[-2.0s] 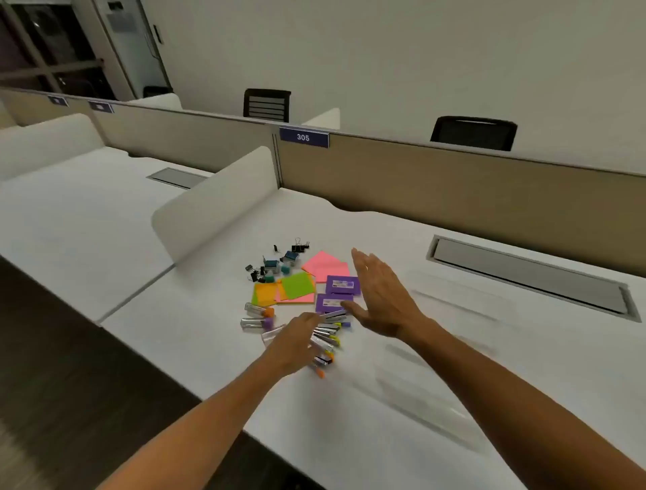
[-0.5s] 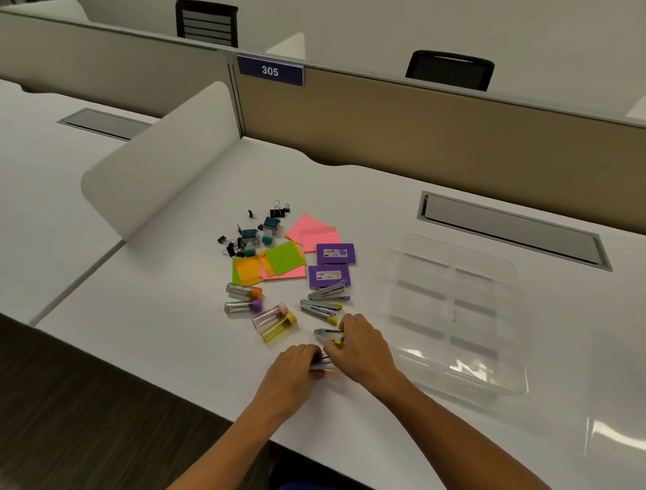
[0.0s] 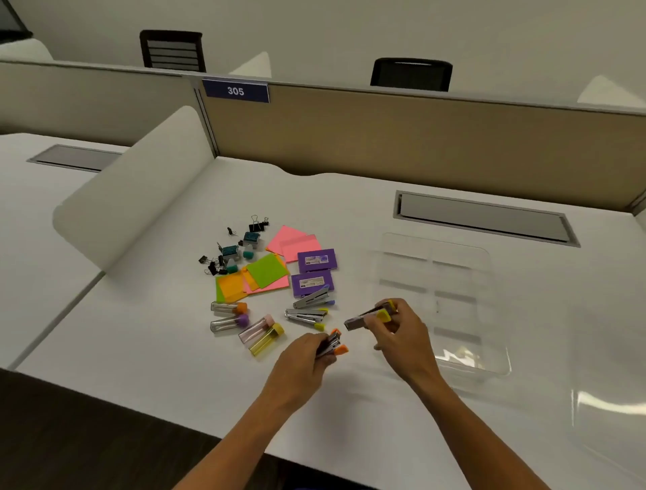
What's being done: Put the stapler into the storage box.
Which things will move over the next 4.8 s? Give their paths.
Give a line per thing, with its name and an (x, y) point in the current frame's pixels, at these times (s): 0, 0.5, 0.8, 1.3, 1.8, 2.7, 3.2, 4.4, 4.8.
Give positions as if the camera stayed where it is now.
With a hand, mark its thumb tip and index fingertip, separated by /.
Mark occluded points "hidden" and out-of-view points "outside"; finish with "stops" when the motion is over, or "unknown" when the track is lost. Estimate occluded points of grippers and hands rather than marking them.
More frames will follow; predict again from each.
orange-tipped mini stapler: (331, 346) (392, 326) (413, 333) (411, 343) (385, 356) stops
yellow-tipped mini stapler: (369, 316) (442, 311) (454, 324) (457, 325) (446, 318) (395, 330) (385, 331) (394, 346) (394, 346)
left hand: (336, 353)/(332, 337) (394, 333)/(394, 317) (407, 338)/(412, 326) (402, 346)/(404, 337) (391, 334)/(405, 321) (393, 345)/(373, 296) (390, 349)/(370, 296) (311, 314)/(308, 291) (310, 297)/(313, 289)
right hand: (366, 316)/(374, 310) (441, 303)/(454, 292) (451, 314)/(468, 304) (451, 325)/(475, 306) (437, 320)/(451, 305) (396, 341)/(399, 318) (396, 338)/(395, 317) (330, 320)/(332, 309) (297, 335)/(304, 306)

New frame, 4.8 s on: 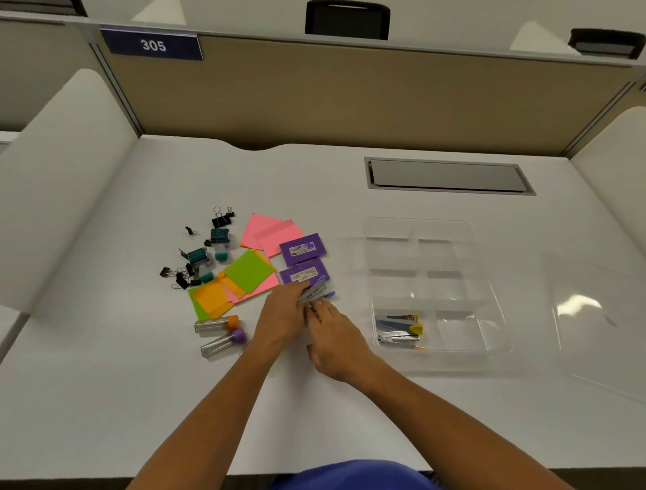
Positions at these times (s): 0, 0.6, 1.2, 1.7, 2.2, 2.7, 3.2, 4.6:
silver mini stapler with yellow tips: (316, 325) (311, 334) (319, 344) (391, 322) (404, 332) stops
blue-tipped mini stapler: (316, 291) (322, 292) (320, 287) (362, 276) (390, 292) (407, 300) (416, 311) (404, 316)
left hand: (310, 295)/(309, 284) (323, 304)/(318, 283) (319, 299)/(315, 286) (362, 287)/(356, 271) (386, 302)/(385, 285) (399, 309)/(403, 292) (405, 318)/(408, 308) (397, 319)/(393, 306)
right hand: (306, 339)/(305, 305) (315, 341)/(314, 323) (323, 345)/(321, 333) (393, 327)/(388, 312) (406, 338)/(403, 322) (416, 338)/(410, 325) (438, 337)/(423, 335) (415, 315)/(416, 319)

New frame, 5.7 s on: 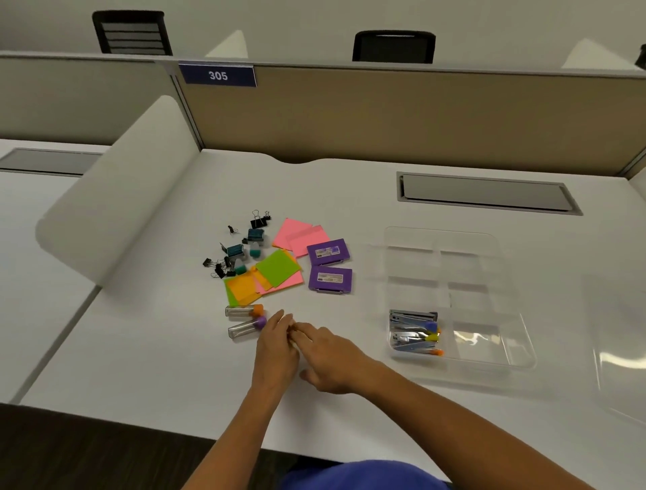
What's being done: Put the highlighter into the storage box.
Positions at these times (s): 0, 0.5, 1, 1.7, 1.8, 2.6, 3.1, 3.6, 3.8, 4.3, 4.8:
pink highlighter tube: hidden hidden (305, 311) (372, 285) (391, 283) (493, 320) (488, 351) (475, 356) stops
yellow highlighter tube: hidden hidden (318, 337) (384, 303) (400, 299) (538, 300) (531, 321) (502, 326) (478, 332) (465, 347) (478, 344)
left hand: (291, 334)/(290, 313) (296, 335)/(294, 314) (305, 332)/(306, 299) (370, 303)/(361, 269) (387, 298)/(379, 268) (480, 334)/(495, 304) (480, 354)/(502, 324) (466, 320)/(477, 323) (457, 318)/(468, 319) (425, 313)/(427, 311) (377, 313)/(374, 305)
right hand: (298, 370)/(289, 327) (305, 362)/(296, 339) (329, 359)/(326, 334) (378, 304)/(386, 302) (396, 300)/(402, 299) (530, 306)/(529, 296) (531, 329)/(527, 307) (511, 337)/(504, 316) (491, 336)/(483, 317) (485, 347)/(470, 331) (422, 301)/(421, 284)

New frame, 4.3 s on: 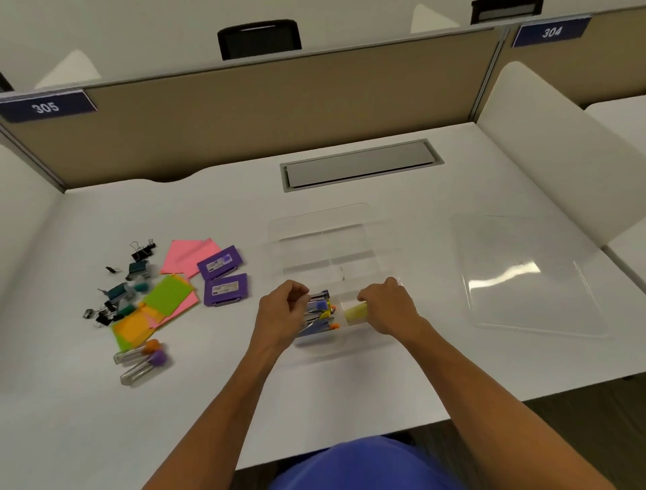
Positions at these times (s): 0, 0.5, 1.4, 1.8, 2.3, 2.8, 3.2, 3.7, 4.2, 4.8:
purple-capped highlighter tube: (143, 368) (143, 368) (143, 368) (143, 368) (144, 377) (158, 388) (137, 389) (188, 334) (299, 301) (363, 295)
orange-capped highlighter tube: (137, 352) (137, 352) (137, 352) (137, 352) (142, 357) (176, 359) (204, 337) (279, 295) (365, 269) (387, 278)
left hand: (306, 295)/(307, 292) (262, 310)/(259, 304) (157, 368)/(150, 361) (141, 380)/(126, 363) (145, 382)/(140, 371) (151, 400)/(149, 387) (131, 402)/(131, 389) (185, 348)/(177, 336) (294, 312)/(290, 303) (362, 296)/(352, 286)
right hand: (373, 306)/(361, 296) (299, 285)/(297, 269) (174, 345)/(168, 326) (143, 360)/(133, 339) (145, 356)/(143, 344) (178, 364)/(175, 351) (210, 346)/(204, 334) (282, 309)/(279, 292) (365, 279)/(364, 263) (389, 283)/(389, 271)

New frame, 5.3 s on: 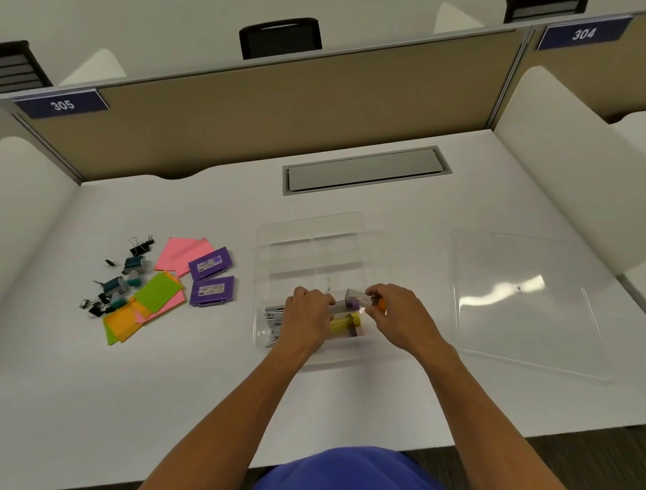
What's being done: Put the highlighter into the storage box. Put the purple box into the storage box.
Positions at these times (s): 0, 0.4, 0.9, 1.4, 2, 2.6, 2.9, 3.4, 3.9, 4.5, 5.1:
orange-capped highlighter tube: (364, 300) (346, 307) (335, 310) (354, 309) stops
flat purple box with grey underside: (212, 291) (212, 291) (212, 291) (212, 291) (212, 291) (212, 291) (212, 291) (207, 292) (210, 297) (196, 322) (210, 312)
flat purple box with grey underside: (210, 264) (210, 264) (210, 264) (210, 264) (210, 264) (210, 264) (210, 264) (214, 261) (214, 261) (195, 274) (199, 284)
left hand: (331, 309)/(333, 298) (322, 305)/(321, 295) (296, 310)/(293, 302) (248, 326)/(244, 315) (191, 328)/(189, 316) (192, 294)/(183, 278) (197, 280)/(189, 265) (213, 273)/(201, 254) (214, 274)/(203, 251) (183, 285)/(184, 264) (185, 289)/(187, 270)
right hand: (366, 304)/(366, 290) (357, 308)/(349, 299) (345, 309)/(339, 309) (287, 313)/(287, 299) (212, 328)/(213, 302) (200, 332)/(208, 295) (198, 324)/(207, 290) (208, 311)/(213, 278) (214, 315)/(218, 282) (200, 332)/(205, 312) (230, 310)/(219, 299)

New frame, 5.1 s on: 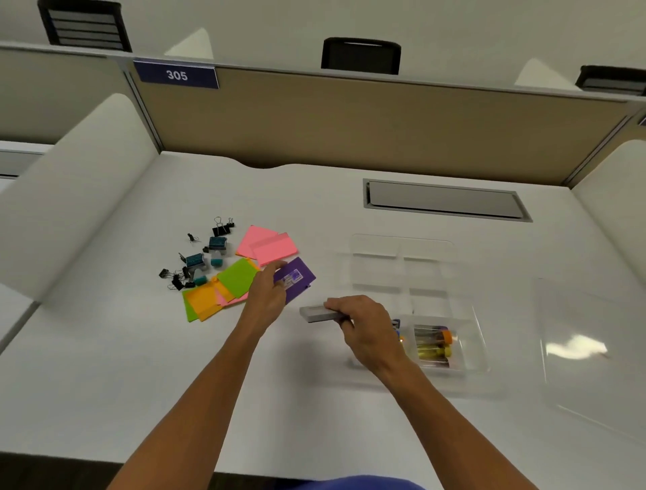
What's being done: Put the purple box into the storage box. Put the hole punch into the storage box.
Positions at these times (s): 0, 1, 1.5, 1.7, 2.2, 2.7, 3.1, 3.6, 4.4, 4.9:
flat purple box with grey underside: (321, 313) (369, 299) (368, 302) (368, 301) (370, 302) (372, 306) (374, 310) (377, 315) hidden hidden
flat purple box with grey underside: (293, 280) (340, 256) (336, 250) (338, 251) (363, 268) (383, 293) (393, 285) (384, 294) (369, 299) (383, 302)
left hand: (280, 282)/(284, 263) (350, 264)/(332, 256) (343, 256)/(335, 256) (345, 256)/(337, 255) (365, 268)/(361, 266) (390, 273)/(378, 298) (379, 283)/(370, 277) (355, 294)/(348, 286) (328, 297)/(322, 288) (284, 294)/(280, 286)
right hand: (338, 316)/(328, 302) (382, 302)/(376, 301) (372, 312)/(374, 314) (368, 309)/(374, 313) (366, 309)/(370, 306) (391, 286)/(391, 272) (411, 283)/(411, 271) (400, 294)/(395, 281) (368, 307)/(376, 295) (320, 288)/(332, 263)

